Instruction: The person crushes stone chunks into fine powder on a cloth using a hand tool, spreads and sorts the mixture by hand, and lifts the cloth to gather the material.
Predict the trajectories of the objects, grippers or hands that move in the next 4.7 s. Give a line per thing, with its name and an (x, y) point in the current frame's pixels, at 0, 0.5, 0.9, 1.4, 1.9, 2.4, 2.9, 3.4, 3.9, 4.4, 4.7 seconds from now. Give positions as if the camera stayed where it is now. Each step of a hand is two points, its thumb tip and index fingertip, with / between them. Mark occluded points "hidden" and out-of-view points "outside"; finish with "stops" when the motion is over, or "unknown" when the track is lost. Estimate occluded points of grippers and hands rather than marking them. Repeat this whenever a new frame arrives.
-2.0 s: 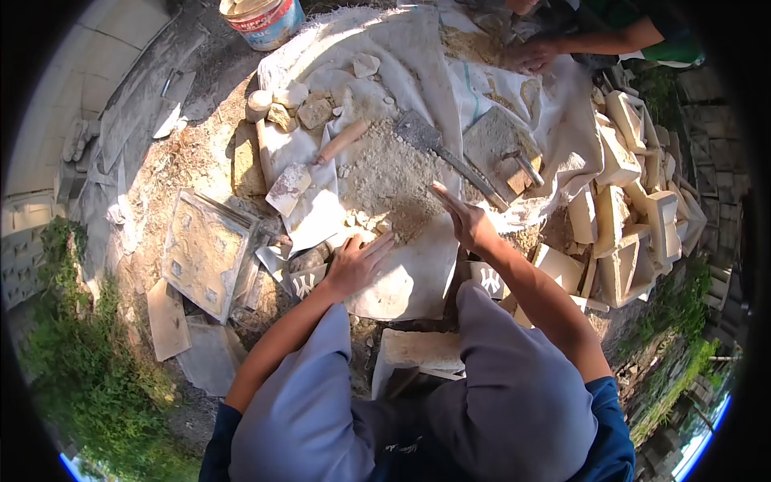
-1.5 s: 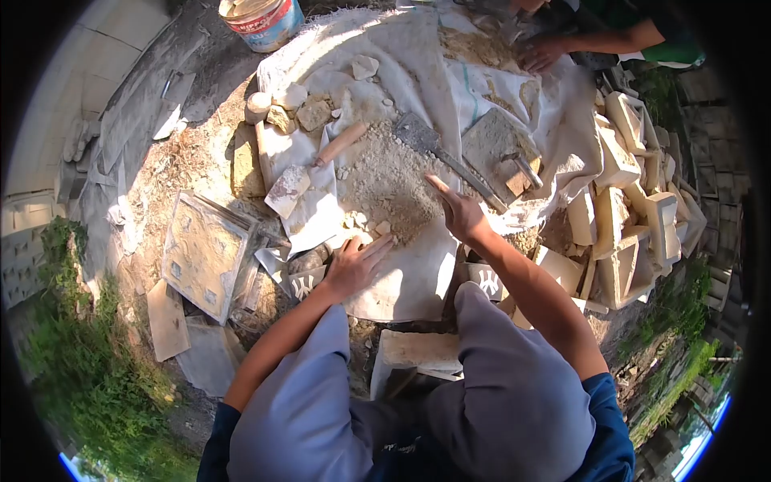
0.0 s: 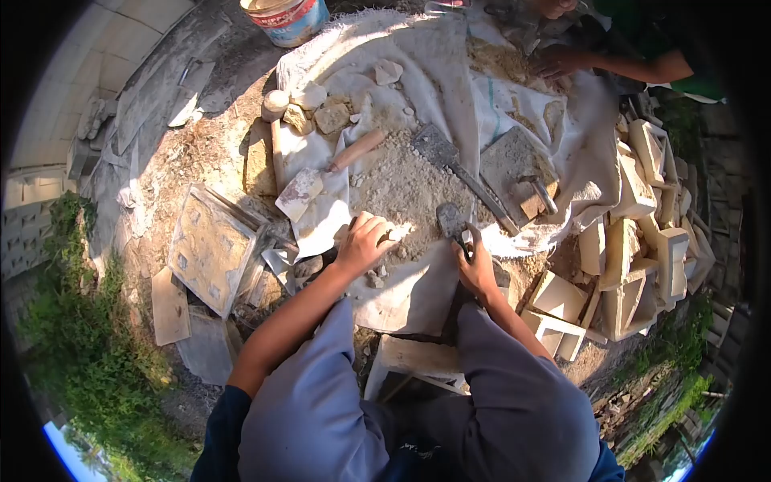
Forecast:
small flat-bladed hand tool with green neck: (458, 231) (457, 232) (453, 215) (412, 223) (413, 221) (424, 216) (460, 177) (441, 188) (444, 201) (446, 214) (475, 190)
left hand: (397, 243)/(391, 228) (395, 230)/(396, 207) (383, 257)/(385, 230) (381, 266)/(381, 237) stops
right hand: (457, 249)/(469, 223) (460, 247)/(469, 242) (462, 239)/(465, 237) (419, 234)/(433, 242) (419, 232)/(435, 243) (428, 226)/(446, 241) (453, 201)/(456, 218) (447, 201)/(454, 219) (453, 216)/(462, 234) (449, 231)/(462, 241) (465, 217)/(466, 234)

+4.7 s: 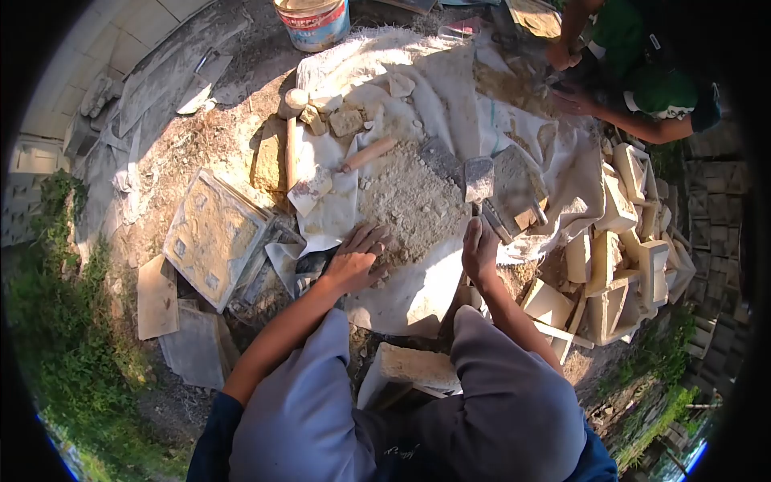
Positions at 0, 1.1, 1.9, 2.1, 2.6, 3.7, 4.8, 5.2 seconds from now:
small flat-bladed hand tool with green neck: (478, 196) (471, 193) (434, 226) (438, 200) (437, 212) (447, 229) (454, 222) (477, 211)
right hand: (469, 219)/(468, 238) (475, 221)/(471, 236) (445, 244)/(454, 259) (456, 220)/(463, 240) (453, 230)/(464, 249) (457, 247)/(468, 270) (470, 240)/(477, 259) (479, 232)/(480, 257)

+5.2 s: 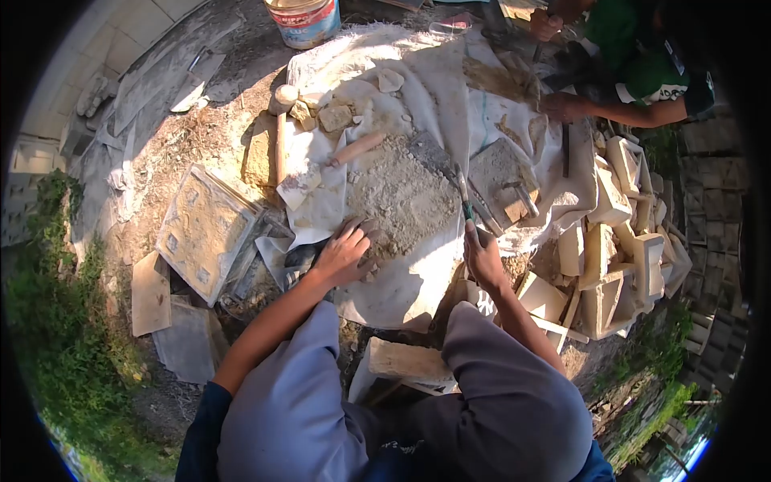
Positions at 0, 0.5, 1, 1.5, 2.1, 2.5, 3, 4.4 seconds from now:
small flat-bladed hand tool with green neck: (465, 202) (483, 189) (452, 211) (455, 213) (462, 198) (461, 215) (455, 221) (483, 189)
right hand: (467, 224)/(469, 249) (489, 205)/(486, 228) (460, 220)/(468, 250) (462, 221)/(470, 247) (469, 206)/(477, 237) (467, 232)/(470, 242) (462, 235)/(468, 252) (482, 210)/(474, 239)

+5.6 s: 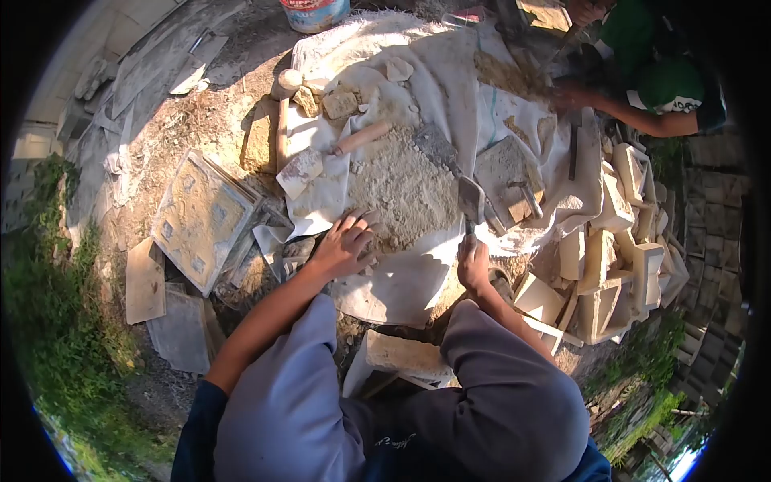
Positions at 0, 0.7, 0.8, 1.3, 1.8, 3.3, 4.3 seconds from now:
small flat-bladed hand tool with green neck: (471, 214) (441, 214) (443, 199) (449, 209) (456, 213) (434, 219) (460, 211)
right hand: (461, 230)/(462, 248) (451, 225)/(462, 258) (456, 212)/(467, 245) (460, 221)/(470, 251) (463, 226)/(471, 256) (443, 230)/(455, 256) (457, 235)/(460, 257)

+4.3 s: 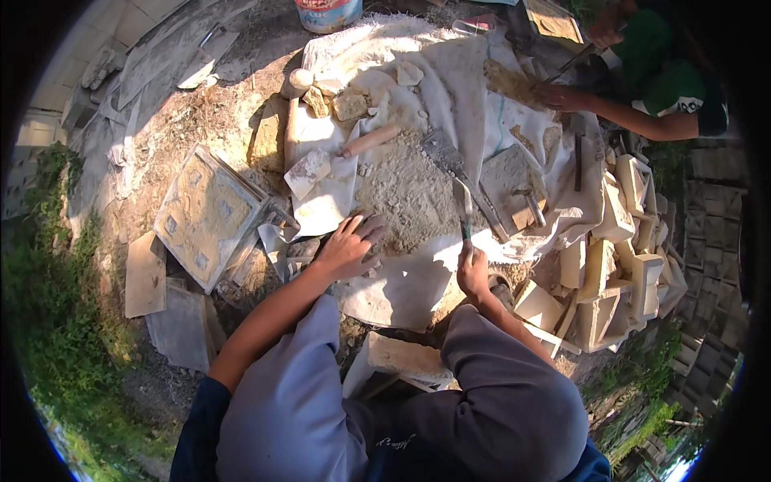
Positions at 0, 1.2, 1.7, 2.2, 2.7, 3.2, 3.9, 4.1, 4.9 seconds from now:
small flat-bladed hand tool with green neck: (465, 217) (429, 225) (447, 230) (451, 235) (467, 232) (479, 232) (438, 222) (466, 208) (448, 221)
right hand: (462, 240)/(464, 262) (439, 240)/(451, 270) (453, 250)/(456, 273) (458, 260)/(464, 276) (469, 254)/(470, 278) (471, 258)/(465, 274) (446, 239)/(454, 270) (469, 232)/(470, 259) (459, 240)/(464, 272)

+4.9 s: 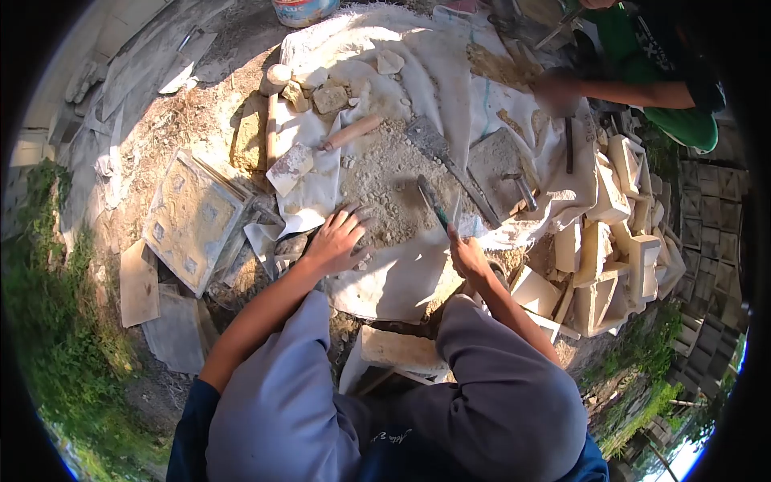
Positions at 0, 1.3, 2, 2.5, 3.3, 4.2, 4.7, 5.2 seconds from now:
small flat-bladed hand tool with green neck: (436, 210) (461, 187) (401, 212) (394, 220) (433, 205) (432, 202) (430, 201) (419, 200)
left hand: (369, 247)/(373, 217) (366, 248)/(366, 220) (362, 239)/(360, 218) (361, 236)/(359, 216) (350, 233)/(354, 224) (358, 226)/(358, 221) (368, 210)/(368, 208) (364, 220)/(363, 213)
right hand: (448, 228)/(455, 261) (461, 212)/(458, 242) (411, 230)/(425, 259) (408, 235)/(419, 260) (451, 221)/(481, 244) (455, 220)/(473, 225) (454, 215)/(468, 215) (429, 211)/(443, 219)

